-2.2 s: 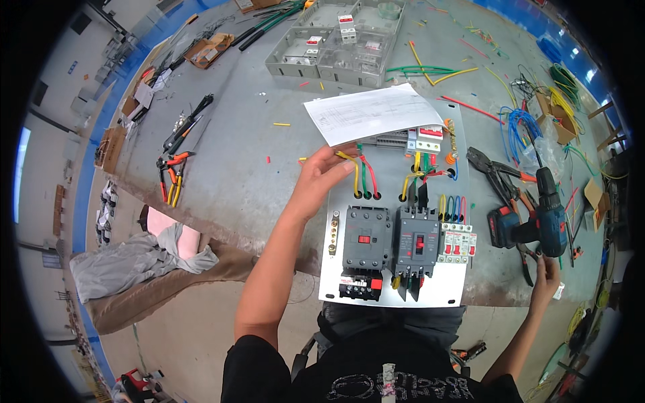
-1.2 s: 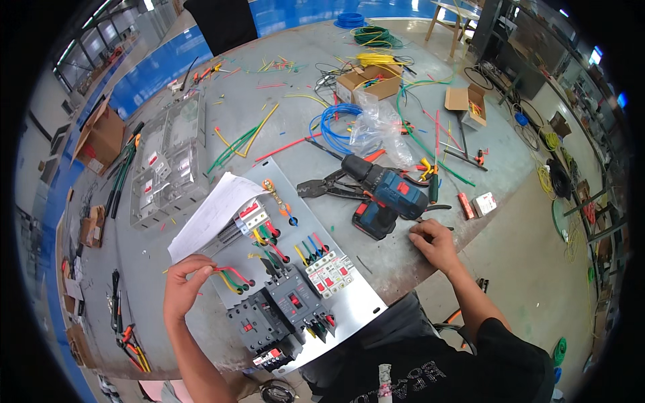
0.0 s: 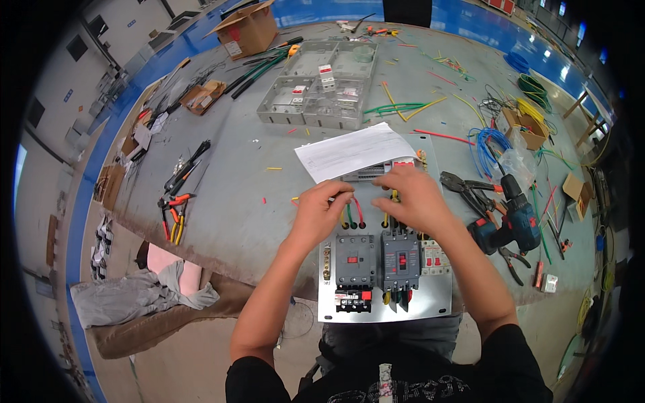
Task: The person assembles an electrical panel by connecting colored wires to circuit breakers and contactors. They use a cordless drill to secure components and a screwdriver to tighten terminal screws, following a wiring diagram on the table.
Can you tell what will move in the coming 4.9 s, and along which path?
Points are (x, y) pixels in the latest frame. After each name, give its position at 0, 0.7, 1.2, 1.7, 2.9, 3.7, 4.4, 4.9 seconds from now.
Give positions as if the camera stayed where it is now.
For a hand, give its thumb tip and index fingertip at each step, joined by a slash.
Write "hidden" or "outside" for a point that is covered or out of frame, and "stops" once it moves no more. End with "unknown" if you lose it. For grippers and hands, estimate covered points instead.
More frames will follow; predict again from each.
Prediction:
short red wire: (359, 210) (361, 213) (360, 212) (359, 211) (360, 216) (361, 226) (363, 227) (351, 224)
left hand: (347, 195)/(350, 191) (354, 204)/(363, 200) (356, 202)/(359, 207) (364, 220)/(365, 225) (362, 237)/(360, 238) (363, 243)/(363, 239) (361, 228)/(361, 238) (348, 215)/(351, 227)
right hand: (380, 204)/(382, 188) (363, 208)/(362, 204) (363, 207)/(363, 205) (367, 207)/(364, 206) (455, 272)/(458, 260) (447, 289)/(459, 262) (437, 279)/(446, 256) (426, 274)/(440, 248)

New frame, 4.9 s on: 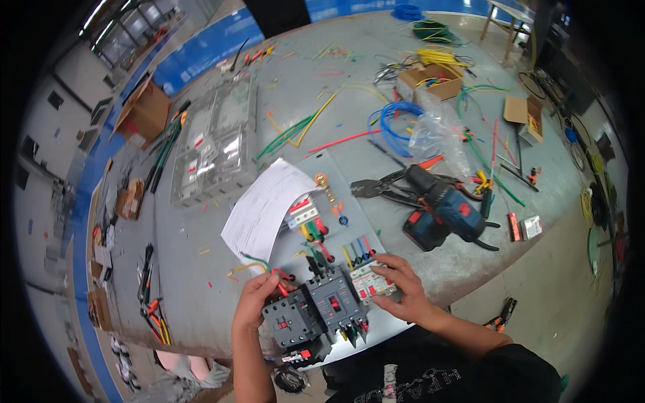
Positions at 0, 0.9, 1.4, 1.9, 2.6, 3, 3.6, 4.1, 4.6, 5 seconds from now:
blue cordless drill: (443, 209) (443, 209) (443, 209) (443, 209) (451, 212) (453, 193) (406, 223) (376, 225) (386, 225) (388, 218)
short red wire: (280, 283) (282, 280) (285, 281) (291, 274) (291, 274) (281, 281) (275, 288) (271, 296) (274, 294) (276, 294)
left hand: (274, 276)/(285, 283) (270, 267)/(285, 273) (278, 264)/(292, 271) (290, 255)/(302, 265) (286, 261)/(299, 264) (274, 264)/(289, 269) (262, 271)/(278, 276) (255, 279)/(273, 283) (261, 278)/(280, 279) (265, 279)/(281, 279)
right hand: (374, 298)/(376, 269) (408, 299)/(410, 282) (412, 294)/(413, 280) (426, 279)/(422, 267) (437, 224)/(442, 207) (430, 207)/(436, 190) (392, 247)/(400, 224) (379, 250)/(384, 221) (384, 249)/(389, 218) (387, 234)/(393, 208)

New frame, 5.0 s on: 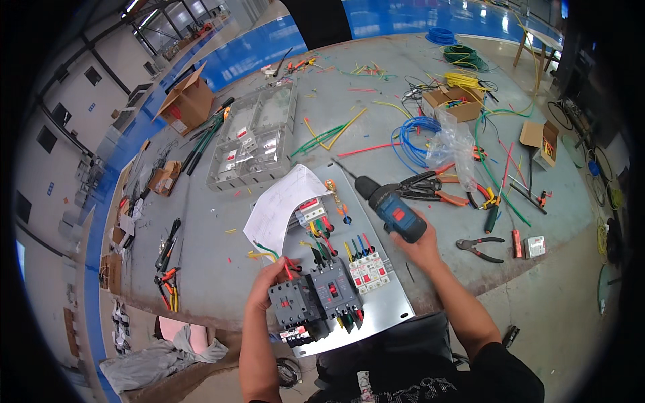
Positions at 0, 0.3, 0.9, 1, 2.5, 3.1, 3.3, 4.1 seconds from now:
blue cordless drill: (394, 212) (432, 188) (445, 182) (448, 178) (442, 176) (445, 172) (448, 171) (399, 157)
white wiring diagram sheet: (281, 207) (281, 207) (281, 207) (281, 207) (258, 163) (267, 221) stops
left hand: (281, 257)/(296, 262) (282, 256)/(298, 262) (270, 268)/(284, 265) (271, 270)/(283, 266) (236, 151)/(245, 141) (242, 262)/(244, 254) (255, 296)/(254, 287) (270, 322)/(269, 314)
right hand: (396, 234)/(404, 211) (424, 214)/(430, 200) (426, 206)/(433, 194) (427, 200)/(433, 189) (432, 199)/(437, 186) (435, 196)/(446, 179) (438, 194)/(446, 177) (392, 190)/(406, 169)

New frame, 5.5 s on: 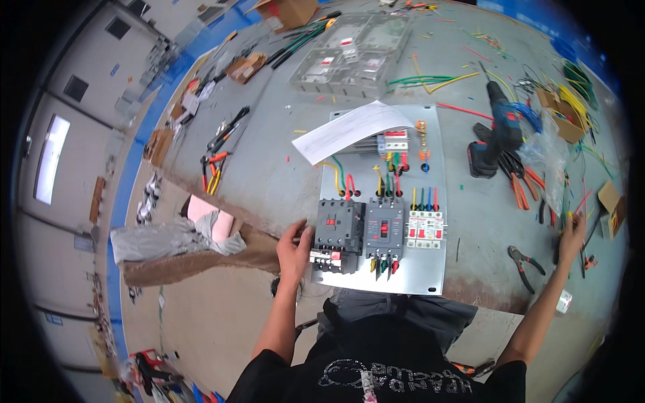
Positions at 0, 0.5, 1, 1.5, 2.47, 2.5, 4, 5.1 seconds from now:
yellow and black T-handle screwdriver: (569, 216) (578, 244) (539, 231) (351, 168) hidden hidden (546, 244) (544, 236)
left hand: (309, 230)/(305, 221) (329, 212)/(328, 201) (333, 213)/(332, 202) (333, 213)/(331, 202) (330, 215)/(330, 206) (328, 215)/(329, 207) outside (333, 379)/(351, 352)
right hand: (570, 216)/(572, 216) (586, 245)/(589, 238) (564, 251)/(567, 238) (422, 208)/(423, 174) (307, 215)/(307, 193) (307, 216)/(303, 194) (507, 264)/(513, 261) (548, 241)/(553, 233)

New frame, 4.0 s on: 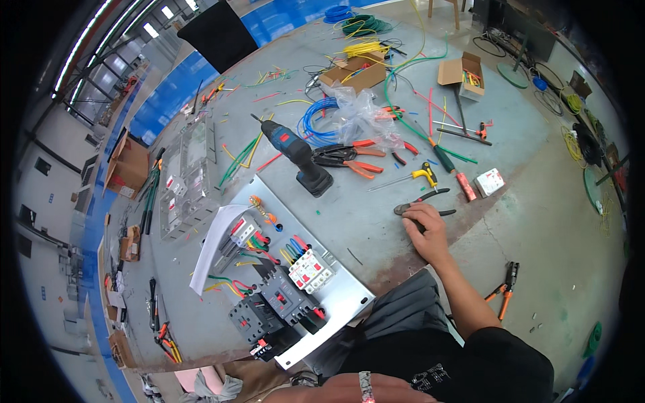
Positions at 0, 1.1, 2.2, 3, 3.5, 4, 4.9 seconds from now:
yellow and black T-handle screwdriver: (420, 174) (417, 169) (234, 277) (224, 277) (242, 280) (252, 267) (241, 287)
left hand: outside outside/(261, 400) (259, 279)/(263, 274) (259, 274)/(261, 271) (274, 269)/(270, 260) (265, 268)/(266, 267) (260, 281)/(258, 276)
right hand: (406, 223)/(407, 216) (426, 167)/(423, 158) (237, 285)/(223, 278) (223, 291)/(225, 279) (209, 304)/(205, 297) (264, 343)/(241, 323) (241, 305)/(243, 283)

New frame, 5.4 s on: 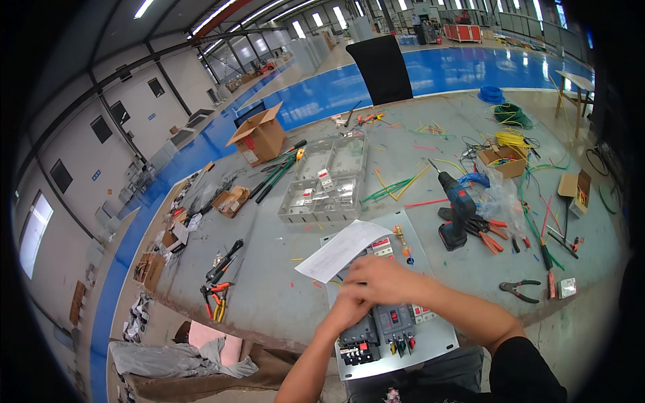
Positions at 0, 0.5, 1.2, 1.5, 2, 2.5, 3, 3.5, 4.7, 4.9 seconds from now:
yellow and black T-handle screwdriver: (366, 289) (363, 286) (362, 293) (360, 289) (350, 295) (354, 284) (353, 287) (357, 287) (383, 280) (381, 270)
left hand: (378, 295)/(378, 289) (377, 294)/(368, 291) (373, 310)/(373, 298) (372, 311)/(372, 301) (367, 312)/(368, 302) (368, 312)/(368, 302) (371, 313)/(371, 306) (373, 312)/(374, 302) (383, 307)/(381, 302) (382, 306)/(379, 302)
right hand: (350, 293)/(353, 285) (378, 299)/(388, 283) (363, 298)/(365, 289) (363, 295)/(372, 289) (361, 301)/(363, 294) (360, 299)/(368, 289) (360, 297)/(372, 293) (366, 297)/(371, 292) (376, 291)/(381, 284) (376, 292)/(381, 285)

